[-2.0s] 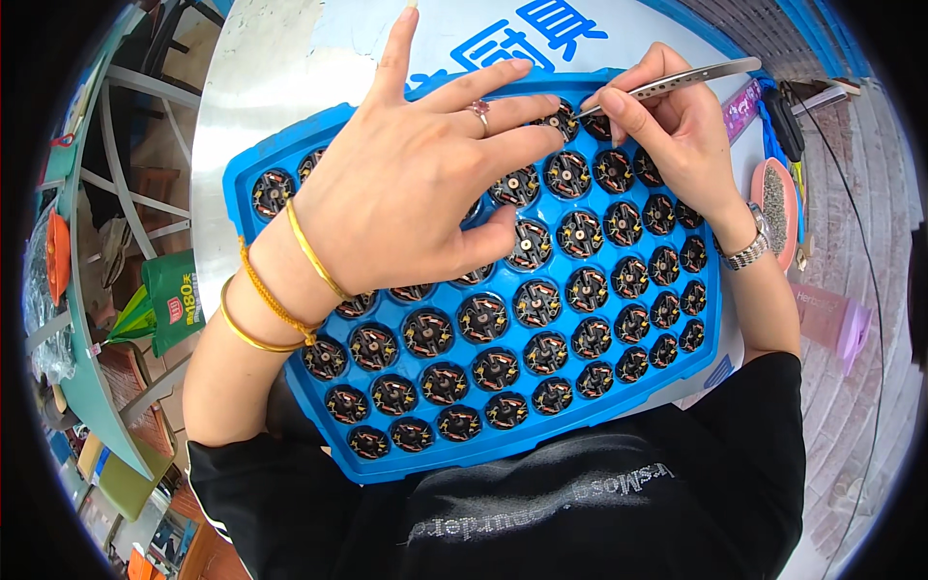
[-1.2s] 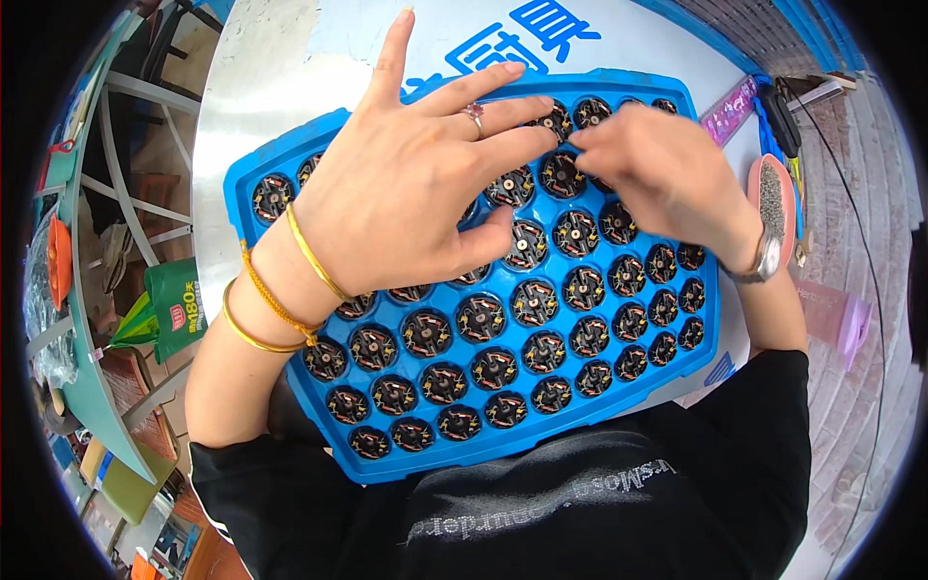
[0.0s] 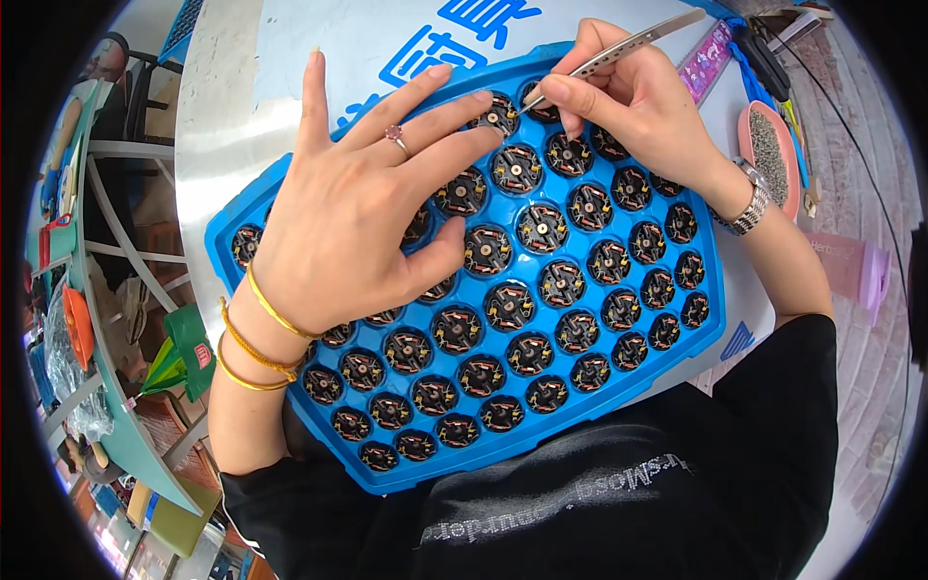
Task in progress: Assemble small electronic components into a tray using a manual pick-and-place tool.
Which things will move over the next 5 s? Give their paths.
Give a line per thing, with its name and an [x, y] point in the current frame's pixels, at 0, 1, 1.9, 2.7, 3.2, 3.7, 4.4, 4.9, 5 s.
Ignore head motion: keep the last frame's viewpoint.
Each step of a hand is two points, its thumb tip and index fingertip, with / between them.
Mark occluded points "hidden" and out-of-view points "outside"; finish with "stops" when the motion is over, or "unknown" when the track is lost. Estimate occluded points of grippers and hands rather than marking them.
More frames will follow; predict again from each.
metal tweezers: [612, 55] hidden [647, 84] [649, 80] [648, 83] [643, 86] [660, 105] [673, 122] [665, 115]
left hand: [423, 210]/[485, 144] [485, 218]/[502, 140] [480, 185]/[509, 117] [480, 182]/[508, 116] [477, 179]/[507, 116] [475, 180]/[503, 110] [466, 191]/[485, 104] [478, 262]/[528, 179] [475, 262]/[523, 180]
right hand: [554, 91]/[562, 87] [574, 82]/[582, 85] [598, 112]/[600, 86] [610, 94]/[602, 78] [605, 98]/[604, 82] [600, 100]/[607, 87] [602, 106]/[607, 104] [594, 156]/[608, 139] [585, 154]/[598, 135]

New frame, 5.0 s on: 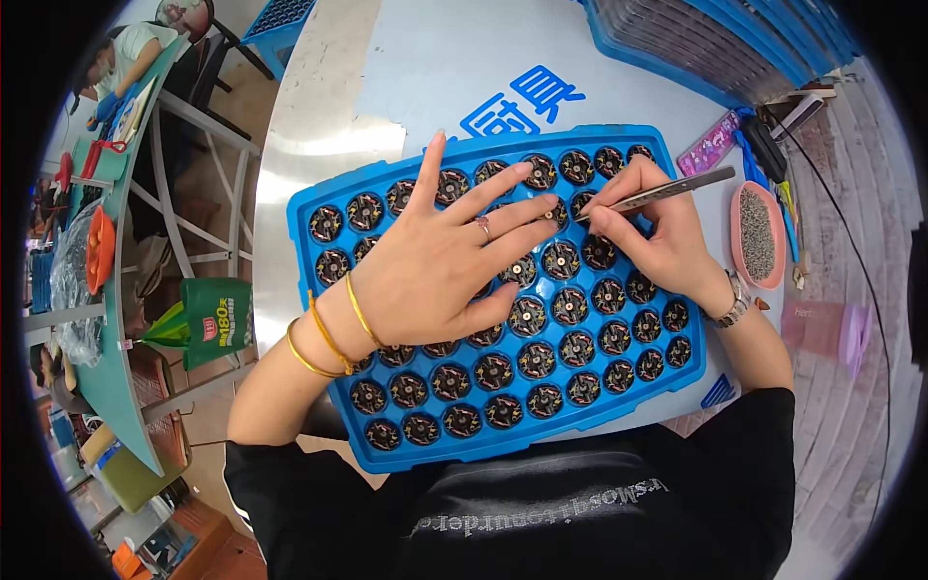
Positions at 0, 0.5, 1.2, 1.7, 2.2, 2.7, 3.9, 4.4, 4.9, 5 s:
metal tweezers: [657, 193] [653, 193] [653, 184] [650, 187] [634, 172] [635, 224] [644, 177] stops
right hand: [595, 218]/[607, 206] [587, 215]/[597, 204] [589, 206]/[599, 193] [584, 209]/[595, 200] [584, 205]/[591, 198] [588, 233]/[592, 232] [590, 206]/[599, 198] stops

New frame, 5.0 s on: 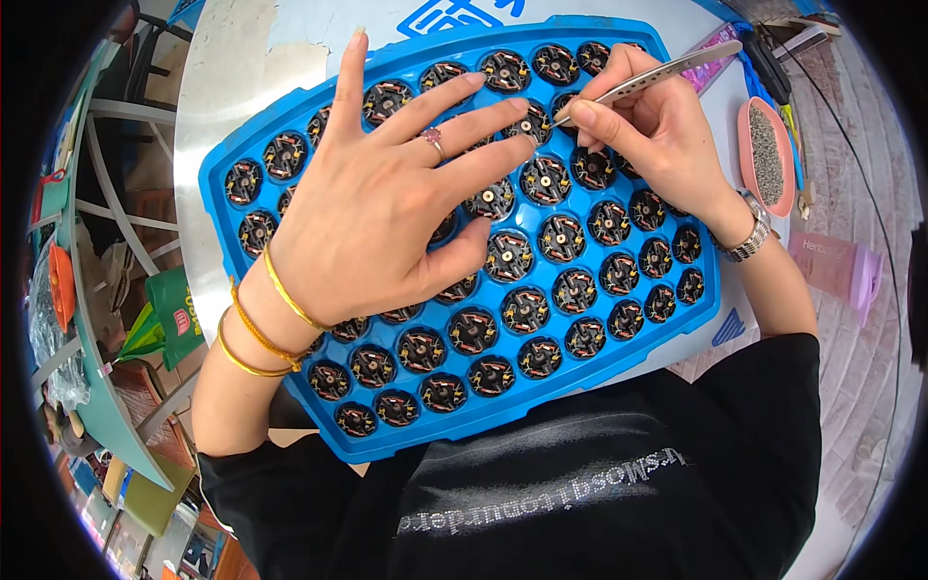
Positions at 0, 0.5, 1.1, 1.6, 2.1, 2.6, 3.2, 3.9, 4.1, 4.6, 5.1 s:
metal tweezers: [647, 80] [679, 132] [669, 154] [684, 150] [678, 142] [655, 130] [675, 140] [672, 142] [672, 140] [663, 181] [653, 245]
right hand: [578, 116]/[585, 106] [598, 167]/[610, 151] [592, 188]/[609, 168] [602, 178]/[621, 161] [601, 171]/[617, 157] [599, 173]/[609, 160] [609, 172]/[620, 158] [602, 176]/[612, 158] [603, 173]/[614, 159] [598, 180]/[613, 164] [587, 202]/[607, 197]

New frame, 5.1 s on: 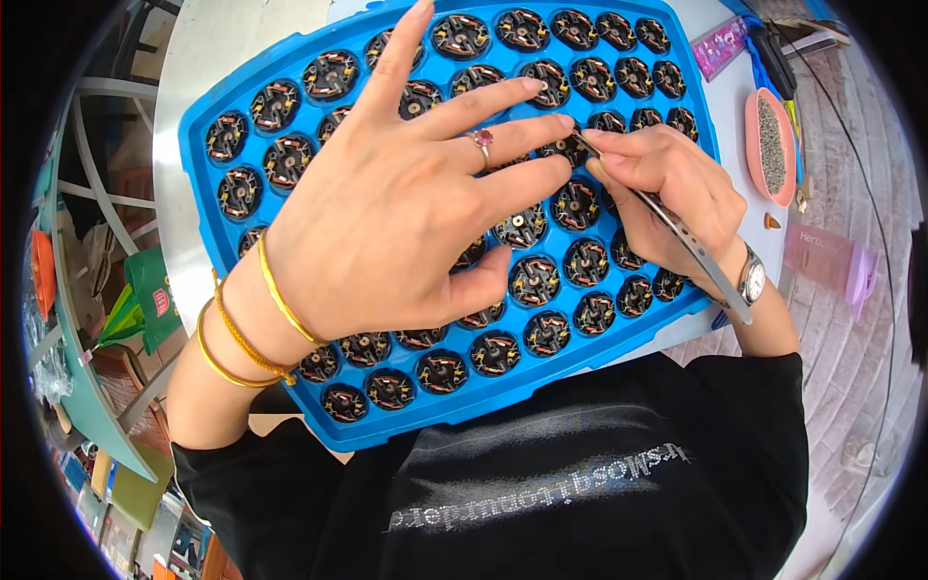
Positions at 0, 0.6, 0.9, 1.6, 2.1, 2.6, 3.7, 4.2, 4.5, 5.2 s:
metal tweezers: [664, 217] [696, 150] [695, 159] [721, 151] [703, 92] [714, 213] [697, 217] [713, 205] [708, 202] [704, 191]
left hand: [492, 240]/[570, 172] [492, 246]/[568, 181] [497, 245]/[561, 180] [488, 244]/[547, 171] [492, 220]/[542, 126] [496, 307]/[568, 229] [484, 303]/[562, 237] stops
right hand: [594, 169]/[618, 163] [616, 143]/[631, 133] [613, 147]/[633, 138] [641, 138]/[649, 125] [610, 93]/[611, 69] [632, 217]/[654, 206] [618, 233]/[642, 222] [630, 216]/[653, 201] [625, 212]/[644, 197] [622, 210]/[632, 193]

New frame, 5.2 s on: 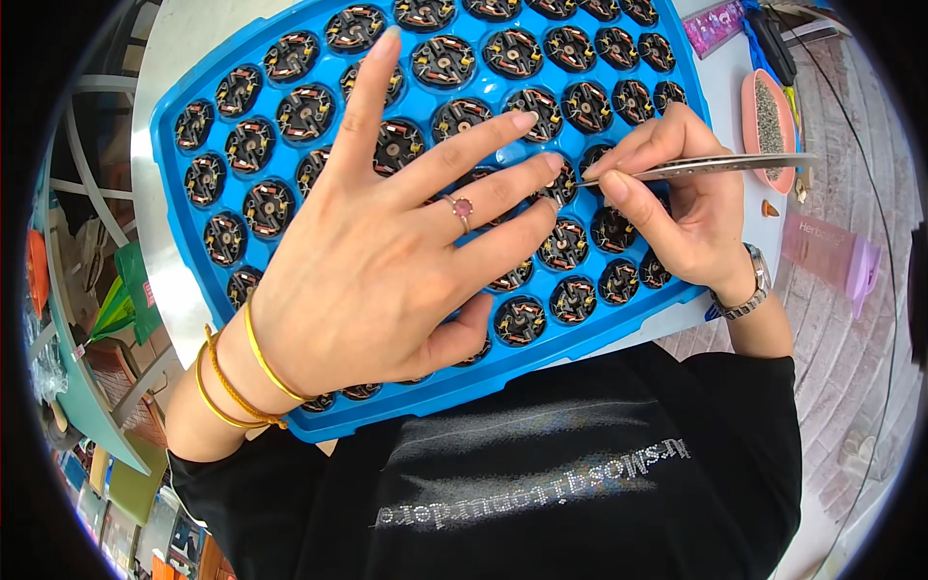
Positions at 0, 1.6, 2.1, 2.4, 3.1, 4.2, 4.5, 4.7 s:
metal tweezers: [696, 165] [696, 166] [675, 139] [679, 143] [687, 152] [685, 284] [695, 160] [695, 170]
blue plastic tray of round black components: [438, 165] [438, 165] [438, 165] [438, 165] [438, 165] [445, 135] [440, 125] [440, 125]
left hand: [449, 283]/[538, 218] [452, 277]/[539, 215] [454, 282]/[539, 215] [455, 283]/[531, 221] [445, 287]/[532, 218] [455, 269]/[510, 212] [476, 248]/[545, 206] [480, 253]/[545, 215]
right hand: [605, 185]/[616, 167] [606, 179]/[617, 162] [605, 180]/[622, 158] [600, 229]/[617, 229] [605, 185]/[627, 163] [594, 290]/[627, 272] [613, 199]/[638, 179] [614, 205]/[641, 188]

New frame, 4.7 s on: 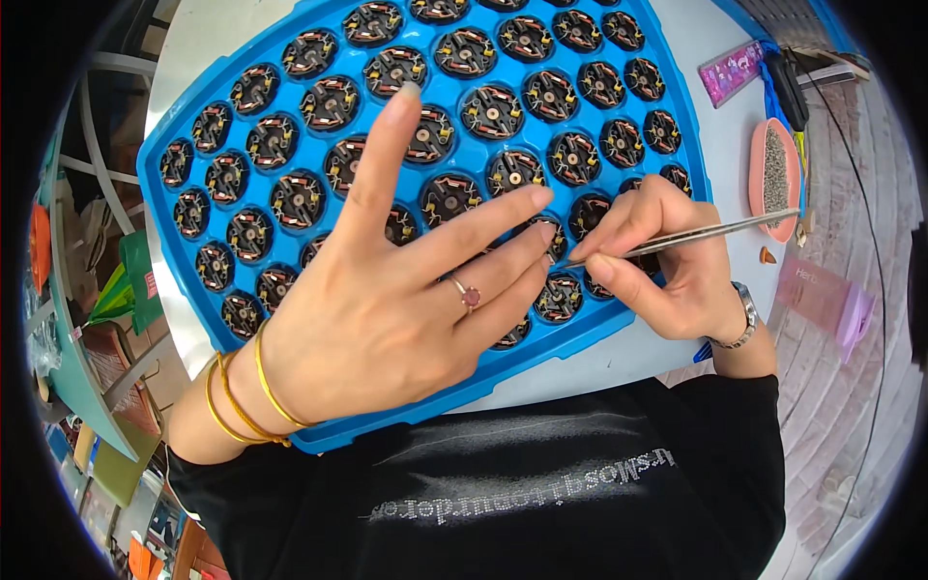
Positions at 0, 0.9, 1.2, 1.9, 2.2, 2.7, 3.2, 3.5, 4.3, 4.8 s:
metal tweezers: [682, 238] [671, 252] [672, 246] [676, 221] [671, 222] [659, 222] [670, 240] [671, 227] [675, 233] [701, 243]
blue plastic tray of round black components: [435, 177] [435, 177] [435, 177] [435, 177] [435, 177] [435, 177] [435, 177] [435, 177] [435, 177] [401, 163]
left hand: [456, 304]/[522, 273] [453, 325]/[511, 285] [457, 328]/[518, 284] [456, 321]/[519, 277] [452, 331]/[520, 280] [449, 352]/[518, 283] [446, 360]/[515, 287] [455, 371]/[512, 286] [459, 411]/[516, 287] [412, 369]/[518, 253]
right hand: [593, 267]/[622, 253] [585, 275]/[615, 261] [578, 273]/[610, 259] [581, 250]/[606, 237] [574, 249]/[600, 237] [574, 265]/[611, 256] [581, 268]/[616, 255] [575, 257]/[606, 241] [575, 257]/[600, 246] [608, 264]/[626, 237]

